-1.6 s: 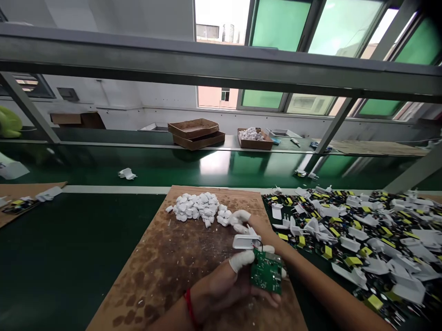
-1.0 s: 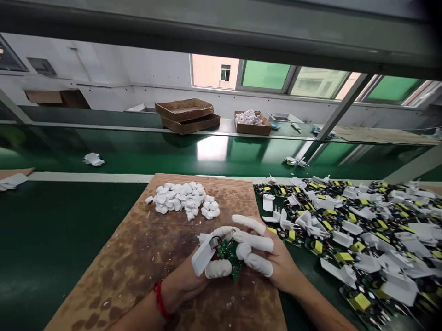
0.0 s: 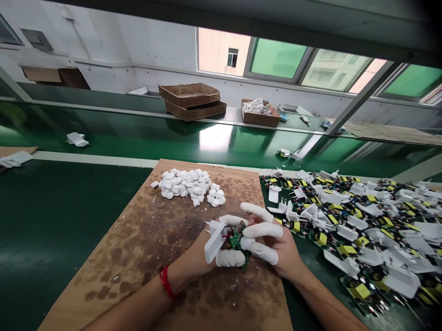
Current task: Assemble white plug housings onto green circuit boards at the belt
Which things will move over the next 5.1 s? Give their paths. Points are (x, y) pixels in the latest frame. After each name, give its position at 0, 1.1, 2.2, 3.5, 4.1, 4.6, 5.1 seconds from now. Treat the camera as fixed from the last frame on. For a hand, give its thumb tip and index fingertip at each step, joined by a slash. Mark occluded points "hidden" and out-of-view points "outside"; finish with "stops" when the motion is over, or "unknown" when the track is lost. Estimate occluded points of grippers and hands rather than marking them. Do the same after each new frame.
green circuit board with white plug: (232, 244) (238, 261) (240, 260) (236, 247) (235, 249) (233, 249) (237, 263)
white putty piece: (246, 243) (251, 264) (253, 261) (246, 237) (244, 239) (243, 238) (250, 254)
left hand: (247, 260)/(254, 226) (261, 289)/(269, 249) (254, 297)/(266, 253) (260, 271)/(257, 219) (249, 268)/(248, 217) (252, 270)/(247, 224) (255, 293)/(262, 243)
right hand: (249, 247)/(245, 234) (261, 277)/(228, 224) (252, 272)/(221, 231) (246, 231)/(230, 213) (243, 238)/(233, 209) (245, 246)/(232, 208) (246, 273)/(226, 224)

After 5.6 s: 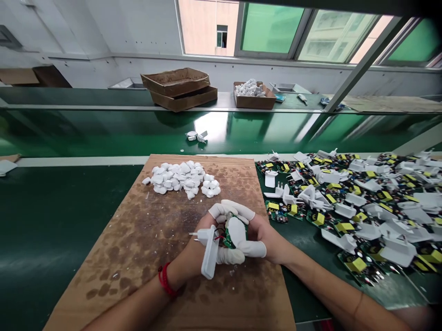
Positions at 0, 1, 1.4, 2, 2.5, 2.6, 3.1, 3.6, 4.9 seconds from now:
green circuit board with white plug: (225, 241) (255, 266) (257, 267) (256, 268) (237, 243) (237, 247) (239, 250) (234, 252) (242, 280)
small clump of white putty pieces: (211, 187) (207, 187) (207, 189) (203, 211) stops
white putty piece: hidden hidden hidden hidden (246, 230) (246, 228) (245, 231) hidden (251, 258)
left hand: (248, 268)/(247, 211) (252, 279)/(258, 247) (248, 276)/(259, 248) (249, 275)/(259, 249) (248, 266)/(250, 214) (246, 271)/(246, 206) (246, 274)/(237, 197) (241, 259)/(221, 191) (243, 314)/(224, 196)
right hand: (238, 252)/(221, 204) (209, 184)/(210, 184) (207, 189)/(207, 192) (233, 207)/(228, 202) (252, 230)/(241, 228) (251, 231)/(240, 231) (246, 231)/(234, 216) unknown

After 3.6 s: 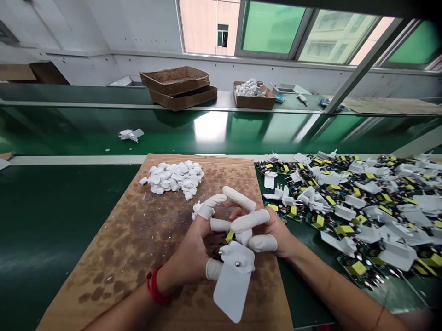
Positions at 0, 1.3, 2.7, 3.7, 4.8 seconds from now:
green circuit board with white plug: (232, 255) (245, 273) (241, 240) (229, 197) (182, 149)
white putty piece: hidden (250, 263) (239, 227) hidden hidden
left hand: (240, 264)/(220, 192) (240, 322)/(222, 198) (240, 250)/(228, 193) (229, 216)/(224, 190) (241, 260)/(230, 259)

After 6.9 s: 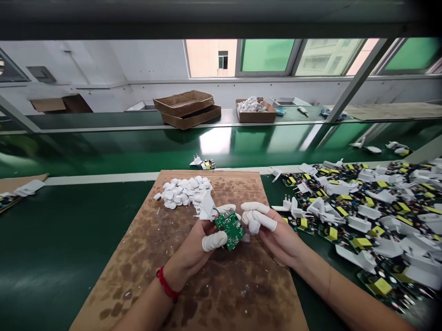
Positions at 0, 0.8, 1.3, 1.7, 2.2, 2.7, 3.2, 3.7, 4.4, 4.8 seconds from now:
green circuit board with white plug: (225, 224) (232, 238) (226, 229) (221, 221) (222, 220) (232, 242) (239, 252) (237, 245) (238, 249) (235, 244)
white putty piece: (252, 223) (243, 236) (236, 227) (230, 219) (230, 220) (245, 246) (250, 256) (248, 244) (250, 248) (246, 242)
left hand: (228, 234)/(231, 218) (243, 251)/(241, 208) (242, 240)/(236, 202) (232, 228)/(226, 198) (225, 227)/(227, 199) (250, 274)/(247, 214) (253, 285)/(252, 230) (257, 273)/(253, 223) (258, 279)/(251, 219) (253, 267)/(244, 216)
right hand: (252, 214)/(244, 207) (253, 234)/(249, 225) (250, 234)/(234, 230) (249, 231)/(228, 220) (258, 210)/(250, 201) (244, 256)/(231, 250) (245, 256)/(234, 247) (253, 228)/(225, 236) (253, 225)/(253, 258) (242, 241)/(239, 255)

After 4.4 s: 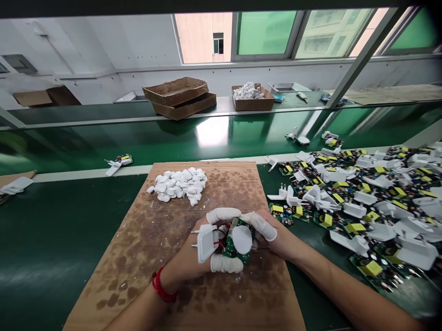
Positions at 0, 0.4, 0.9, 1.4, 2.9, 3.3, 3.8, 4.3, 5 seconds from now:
green circuit board with white plug: (229, 241) (226, 236) (224, 234) (227, 238) (246, 266) (247, 279) (247, 285) (247, 286) (243, 252)
white putty piece: (242, 239) (238, 233) (236, 229) (240, 236) hidden hidden hidden hidden hidden
white putty piece: hidden hidden hidden hidden (249, 250) (254, 266) (255, 265) (255, 264) (245, 238)
left hand: (248, 269)/(243, 209) (243, 258)/(237, 207) (248, 250)/(234, 203) (250, 258)/(237, 206) (248, 303)/(236, 199) outside/(234, 198) outside/(241, 204) (243, 330)/(236, 200) (248, 285)/(226, 194)
right hand: (245, 216)/(245, 248) (233, 232)/(232, 245) (230, 237)/(217, 216) (242, 232)/(227, 238) (253, 254)/(245, 244) (265, 276)/(239, 266) (268, 297)/(251, 287) (267, 254)/(231, 275) (255, 235)/(242, 227)

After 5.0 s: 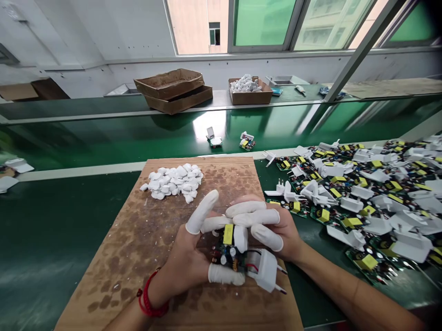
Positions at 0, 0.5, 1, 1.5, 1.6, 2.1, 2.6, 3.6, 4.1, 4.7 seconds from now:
green circuit board with white plug: (239, 253) (237, 249) (250, 151) (220, 148) stops
green circuit board with white plug: (278, 161) (278, 161) (272, 159) (270, 159) (264, 157) (209, 226) (194, 202) (219, 235) (226, 255) (228, 253)
white putty piece: hidden hidden hidden hidden hidden hidden hidden (235, 230) (240, 246) (242, 248)
left hand: (244, 287)/(221, 192) (239, 262)/(225, 190) (225, 223)/(228, 206) (223, 224)/(230, 217) (215, 215)/(226, 203) (208, 199)/(224, 195) (187, 200)/(197, 186) (236, 253)/(231, 200) (239, 287)/(240, 224) (234, 274)/(240, 222)
right hand: (251, 234)/(238, 227) (240, 249)/(225, 232) (270, 139)/(265, 137) (269, 160)/(263, 155) (267, 158)/(260, 152) (229, 178)/(217, 167) (237, 240)/(241, 234) (242, 229)/(225, 220) (239, 254)/(222, 203) (244, 257)/(218, 215)

